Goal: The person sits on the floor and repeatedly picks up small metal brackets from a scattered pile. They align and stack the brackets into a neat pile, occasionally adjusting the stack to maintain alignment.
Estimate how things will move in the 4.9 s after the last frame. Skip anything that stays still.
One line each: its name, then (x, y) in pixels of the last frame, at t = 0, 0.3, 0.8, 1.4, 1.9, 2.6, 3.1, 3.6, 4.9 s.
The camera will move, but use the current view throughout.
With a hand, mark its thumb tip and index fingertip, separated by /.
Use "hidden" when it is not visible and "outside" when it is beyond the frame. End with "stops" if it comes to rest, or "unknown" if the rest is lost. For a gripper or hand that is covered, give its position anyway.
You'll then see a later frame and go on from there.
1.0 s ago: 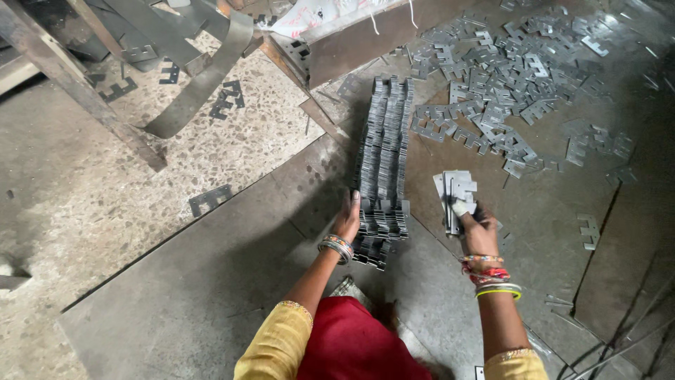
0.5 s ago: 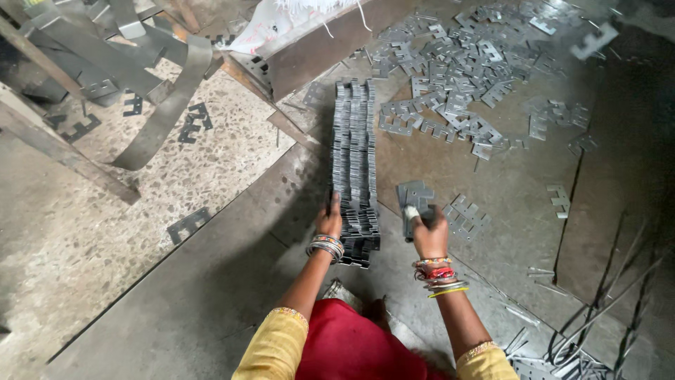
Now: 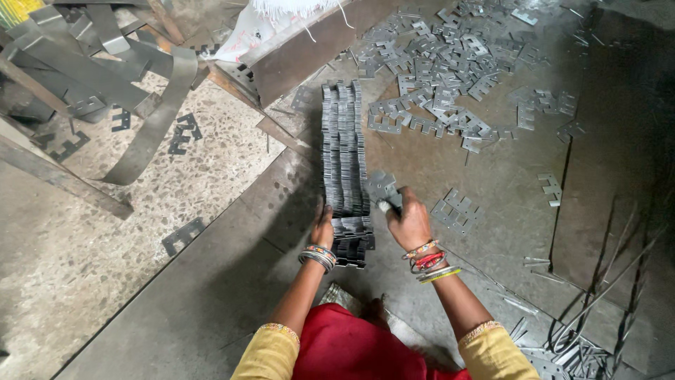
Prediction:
small bunch of E-shaped metal brackets: (384, 191) (375, 202) (385, 194) (441, 215) (452, 247) (400, 167) (372, 190) (372, 193) (379, 195)
left hand: (330, 207)/(322, 196) (333, 205)/(321, 195) (342, 196)/(318, 186) (348, 201)/(317, 191) (335, 191)/(323, 186) (328, 205)/(322, 186) (331, 200)/(320, 185) (333, 201)/(317, 189) (336, 204)/(321, 189)
right hand: (388, 208)/(396, 193) (382, 216)/(388, 200) (387, 210)/(395, 196) (402, 227)/(407, 217) (440, 259)/(449, 243) (385, 198)/(396, 189) (374, 205)/(379, 191) (375, 217)/(379, 200) (381, 207)/(392, 193)

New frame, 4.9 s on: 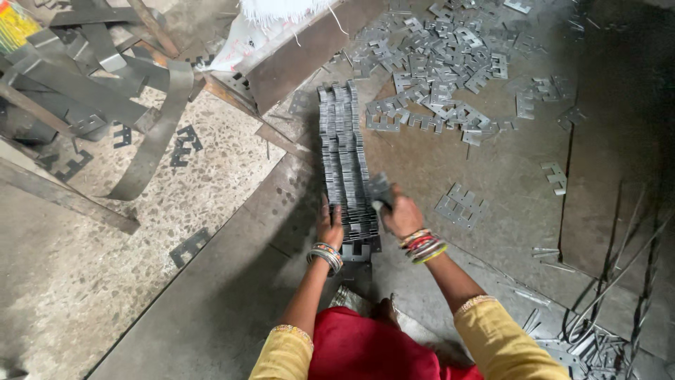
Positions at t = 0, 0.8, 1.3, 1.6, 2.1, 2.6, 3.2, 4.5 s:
small bunch of E-shaped metal brackets: (379, 193) (404, 260) stops
thin bunch of E-shaped metal brackets: hidden (353, 219) (424, 189) (386, 214) (364, 231) (351, 221) (359, 229) (359, 213)
left hand: (338, 206)/(323, 193) (316, 200)/(322, 192) (317, 197)/(321, 191) (320, 192)/(320, 185) (312, 184)/(322, 179) (322, 195)/(320, 186) (347, 231)/(329, 219) (359, 219)/(320, 203)
right hand: (383, 205)/(393, 191) (357, 216)/(347, 204) (421, 197)/(420, 193) (391, 216)/(390, 212) (387, 239)/(373, 222) (376, 236)/(355, 213) (382, 239)/(382, 225) (385, 232)/(381, 199)

